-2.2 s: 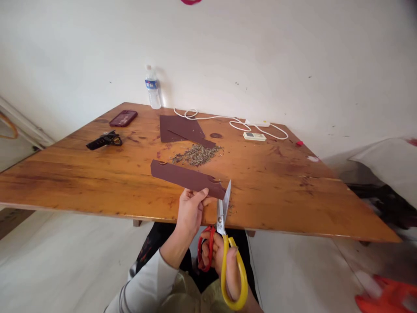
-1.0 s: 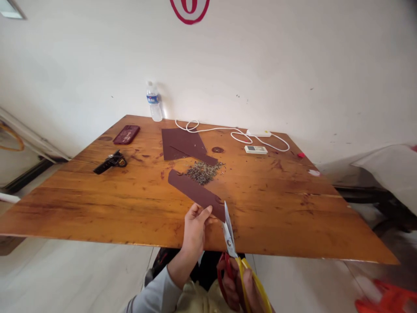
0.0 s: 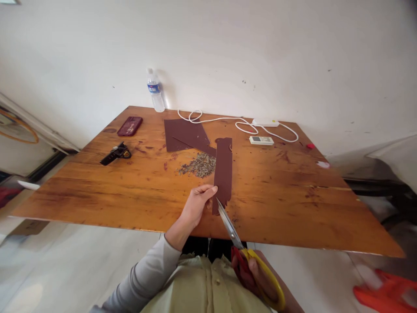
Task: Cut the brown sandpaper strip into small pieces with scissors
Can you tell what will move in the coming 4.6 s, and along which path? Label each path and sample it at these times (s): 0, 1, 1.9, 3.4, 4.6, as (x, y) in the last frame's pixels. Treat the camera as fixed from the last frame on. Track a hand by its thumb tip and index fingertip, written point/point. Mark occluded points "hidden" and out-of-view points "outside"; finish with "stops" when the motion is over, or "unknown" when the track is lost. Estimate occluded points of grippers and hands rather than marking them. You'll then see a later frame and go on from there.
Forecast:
brown sandpaper strip: (223, 172) (197, 172) (202, 177) (206, 185) (200, 183)
scissors with red and yellow handles: (240, 247) (250, 237) (241, 226) (243, 226) (240, 227)
left hand: (222, 186)/(214, 197) (212, 179)/(200, 188) (219, 185)/(207, 192) (223, 192)/(212, 198) (218, 191)/(209, 196)
right hand: (251, 256)/(232, 269) (270, 252)/(230, 241) (248, 243)/(222, 224) (258, 241)/(221, 230) (253, 247)/(221, 227)

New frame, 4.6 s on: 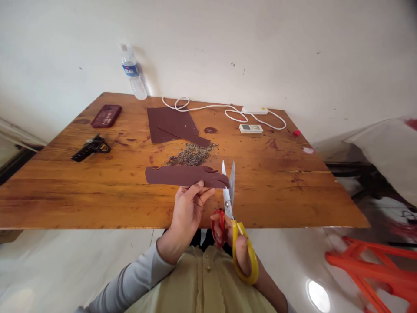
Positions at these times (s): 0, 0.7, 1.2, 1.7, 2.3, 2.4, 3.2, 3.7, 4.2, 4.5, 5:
brown sandpaper strip: (187, 177) (186, 177) (186, 179) (187, 179) (184, 177) (182, 175) (181, 176) (183, 178) (183, 176) (182, 172) (181, 170)
left hand: (206, 183)/(198, 189) (206, 185)/(199, 188) (206, 185)/(197, 193) (209, 185)/(199, 192) (207, 185)/(197, 190) (206, 184)/(196, 189) (204, 182)/(194, 189) (205, 184)/(195, 191) (203, 183)/(194, 190) (201, 181)/(191, 187) (201, 179)/(190, 185)
right hand: (243, 236)/(212, 219) (244, 236)/(213, 228) (244, 234)/(211, 223) (251, 236)/(212, 226) (244, 231)/(216, 230) (244, 235)/(215, 231) (237, 237)/(210, 225) (242, 233)/(212, 227) (234, 229)/(215, 232) (234, 233)/(214, 234) (236, 232)/(213, 232)

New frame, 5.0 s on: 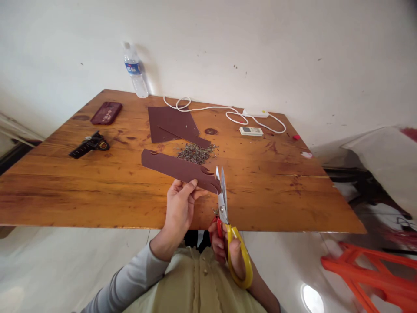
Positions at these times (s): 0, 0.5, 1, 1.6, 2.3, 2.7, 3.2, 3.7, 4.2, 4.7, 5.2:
right hand: (235, 235)/(211, 233) (234, 239)/(207, 229) (238, 238)/(208, 228) (236, 235)/(212, 237) (235, 239)/(210, 235) (230, 242)/(206, 231) (232, 235)/(211, 234) (229, 239)/(213, 241) (233, 244)/(209, 237) (233, 243)/(209, 235) (234, 240)/(212, 240)

